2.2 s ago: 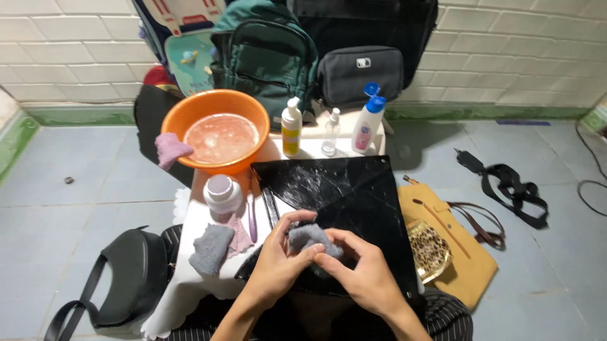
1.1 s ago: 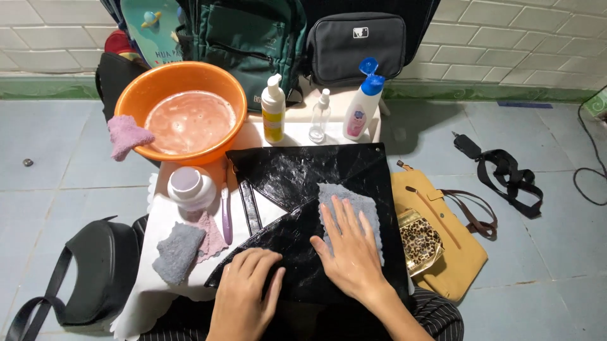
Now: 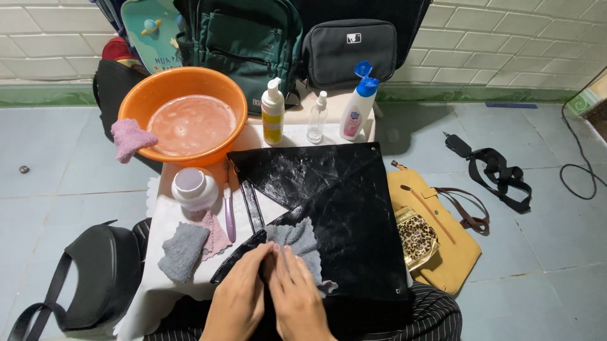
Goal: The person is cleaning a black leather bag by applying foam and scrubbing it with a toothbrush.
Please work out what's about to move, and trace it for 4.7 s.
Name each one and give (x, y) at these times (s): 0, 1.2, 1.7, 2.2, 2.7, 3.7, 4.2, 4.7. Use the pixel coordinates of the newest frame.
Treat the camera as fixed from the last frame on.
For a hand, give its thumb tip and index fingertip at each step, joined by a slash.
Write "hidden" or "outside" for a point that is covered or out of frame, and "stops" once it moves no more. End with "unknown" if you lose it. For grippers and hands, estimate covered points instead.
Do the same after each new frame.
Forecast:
gray cleaning cloth: (298, 248) (271, 286) (211, 287) (155, 162) (164, 154) (167, 151) (156, 159) (175, 212)
white foam pump bottle with yellow label: (272, 115) (272, 115) (272, 115) (272, 115) (268, 108) (338, 199) (371, 235) (365, 243)
left hand: (259, 282)/(269, 245) (236, 308)/(250, 285) (190, 285)/(201, 256) (143, 162)/(143, 146) (149, 164)/(153, 149) (156, 155)/(156, 137) (152, 177)/(145, 142) (168, 200)/(149, 178)
right hand: (274, 290)/(272, 261) (289, 288)/(296, 277) (239, 274)/(223, 287) (347, 254)/(341, 249) (253, 120)/(292, 90) (325, 207)/(344, 163) (354, 223)/(374, 177) (347, 231)/(365, 187)

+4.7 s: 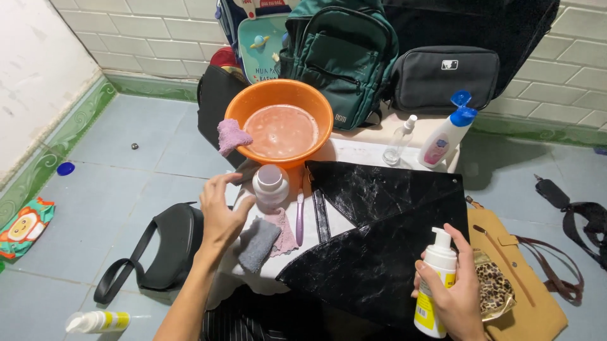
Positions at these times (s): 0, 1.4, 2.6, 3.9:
white foam pump bottle with yellow label: (435, 286) (421, 285) (402, 227) (457, 294)
white plastic jar: (270, 185) (283, 187) (350, 146) (350, 146)
left hand: (253, 200)/(241, 178) (294, 202)/(271, 185) (291, 287)/(288, 270) outside/(433, 319)
right hand: (421, 270)/(447, 227) (407, 272)/(429, 230) (382, 219)/(380, 182) (432, 296)/(481, 251)

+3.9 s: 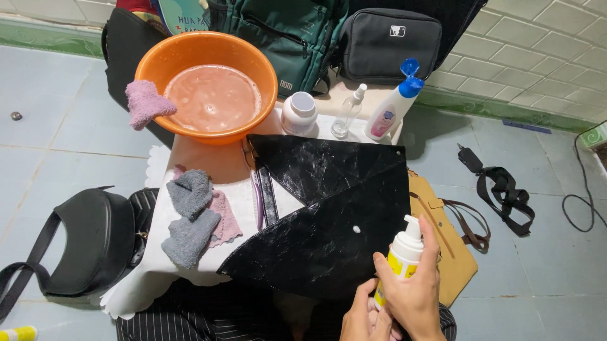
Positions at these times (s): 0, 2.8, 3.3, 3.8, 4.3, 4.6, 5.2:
white foam pump bottle with yellow label: (400, 262) (356, 290) (350, 276) (408, 20) (350, 60) (356, 59) (352, 69)
purple and white toothbrush: (259, 202) (259, 202) (259, 202) (259, 202) (259, 202) (259, 202) (237, 193)
left hand: (387, 308)/(376, 283) outside/(297, 334) outside/(287, 334) (223, 215)/(208, 212) (243, 207)/(221, 205) (241, 213)/(226, 211) (241, 284)/(238, 270)
right hand: (376, 265)/(420, 219) (342, 295)/(336, 230) (330, 269)/(342, 228) outside (343, 47)/(362, 25) (353, 32)/(376, 12) (248, 205)/(268, 209)

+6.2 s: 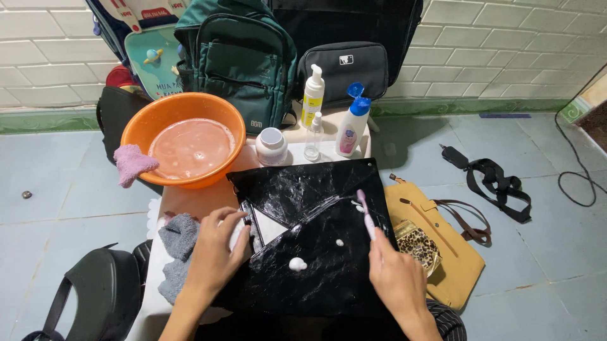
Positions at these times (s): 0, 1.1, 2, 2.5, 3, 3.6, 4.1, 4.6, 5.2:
purple and white toothbrush: (368, 219) (329, 242) (367, 203) (372, 186) (375, 200) (315, 216) (312, 195) (285, 197) (258, 199)
left hand: (248, 231)/(244, 215) (251, 212)/(246, 194) (251, 213)/(246, 198) (248, 216)/(242, 197) (248, 214)/(241, 196) (251, 214)/(246, 200) (246, 214)/(242, 200) (249, 211)/(246, 191) (251, 212)/(242, 197)
right hand: (376, 246)/(379, 230) (345, 274)/(333, 252) (376, 224)/(369, 218) (377, 204)/(381, 204) (384, 224)/(387, 218) (328, 239)/(321, 223) (320, 219)/(312, 208) (289, 225)/(284, 210) (264, 224)/(257, 210)

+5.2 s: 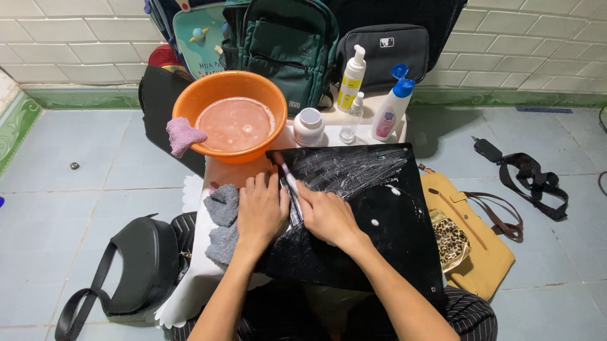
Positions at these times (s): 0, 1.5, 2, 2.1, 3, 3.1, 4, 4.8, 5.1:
purple and white toothbrush: (290, 178) (355, 176) (326, 176) (321, 195) (366, 211) (391, 203) (422, 220) (377, 248) (426, 213)
left hand: (284, 189)/(276, 174) (293, 194)/(289, 181) stops
right hand: (301, 199)/(292, 186) (363, 199)/(358, 187) (333, 198)/(325, 185) (336, 215)/(325, 204) (383, 239)/(374, 224) (409, 229)/(400, 212) (429, 250)/(428, 234) (399, 276)/(386, 256) (430, 237)/(425, 219)

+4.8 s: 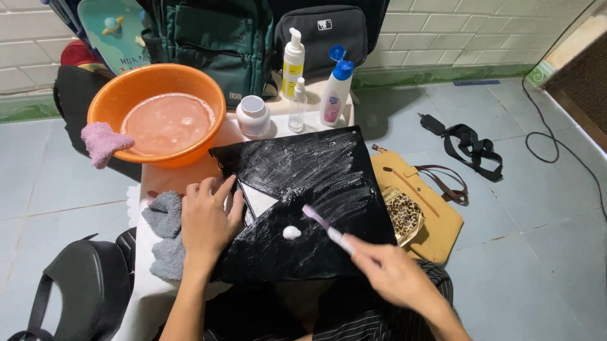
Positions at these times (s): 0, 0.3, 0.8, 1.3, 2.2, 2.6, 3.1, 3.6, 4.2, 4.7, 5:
purple and white toothbrush: (334, 234) (377, 192) (349, 187) (352, 155) (353, 233) (345, 227) (323, 267) (304, 253) (255, 298) (261, 305) (295, 276)
left hand: (239, 192)/(230, 176) (239, 192)/(233, 180) (239, 192)/(235, 179) (237, 194)/(230, 180) (237, 194)/(229, 178) (238, 196)/(231, 180) (216, 293)/(195, 271) (213, 276)/(222, 280) (208, 279)/(219, 273) (222, 282)/(216, 274) (214, 285)/(211, 276)
right hand: (357, 259)/(344, 241) (382, 216)/(377, 198) (357, 211)/(350, 196) (358, 174)/(357, 160) (358, 253)/(356, 237) (351, 249)/(356, 235) (338, 292)/(335, 277) (312, 274)/(313, 260) (277, 328)/(268, 305) (288, 340)/(277, 311) (308, 315)/(307, 283)

